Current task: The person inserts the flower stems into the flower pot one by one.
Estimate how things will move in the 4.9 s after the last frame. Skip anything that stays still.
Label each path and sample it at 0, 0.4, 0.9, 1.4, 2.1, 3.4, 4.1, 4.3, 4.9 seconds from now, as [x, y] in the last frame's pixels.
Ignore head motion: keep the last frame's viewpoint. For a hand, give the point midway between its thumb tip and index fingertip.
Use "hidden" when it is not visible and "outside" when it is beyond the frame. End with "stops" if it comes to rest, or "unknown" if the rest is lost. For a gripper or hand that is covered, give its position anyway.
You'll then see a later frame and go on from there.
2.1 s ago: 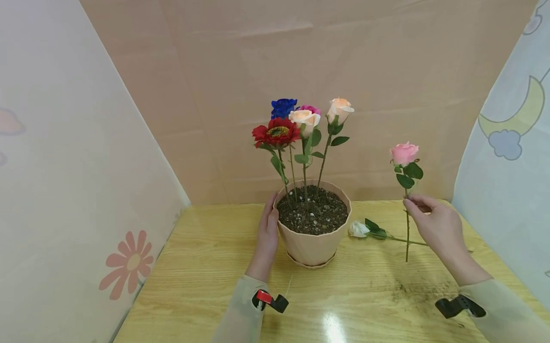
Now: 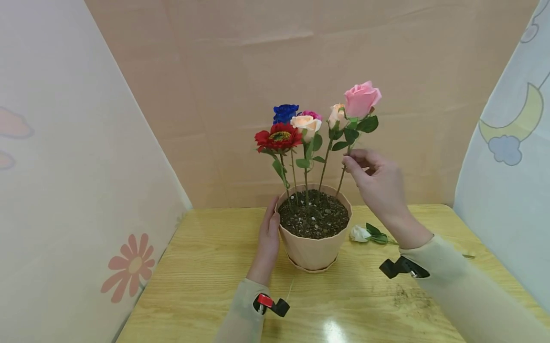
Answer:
pink rose: [352, 133] [337, 139] [329, 145] [329, 148] [336, 147] stops
right hand: [349, 158] [337, 162] [333, 167] [332, 171] [336, 172] [351, 178] [381, 200] [389, 205] [402, 222]

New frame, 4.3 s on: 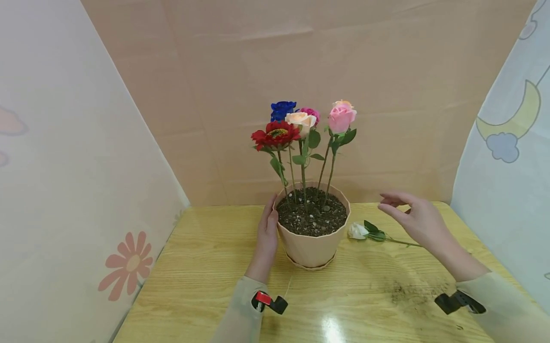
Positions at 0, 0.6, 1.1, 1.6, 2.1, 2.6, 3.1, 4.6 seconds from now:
right hand: [387, 201] [400, 217] [405, 230] [409, 237] [406, 240] [406, 243] stops

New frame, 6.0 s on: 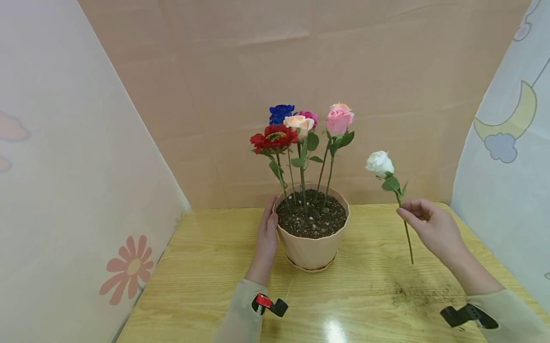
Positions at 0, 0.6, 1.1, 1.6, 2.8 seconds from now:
white rose: [393, 185] [395, 175] [393, 154] [377, 135] [326, 149]
right hand: [408, 212] [398, 202] [390, 184] [371, 169] [330, 175]

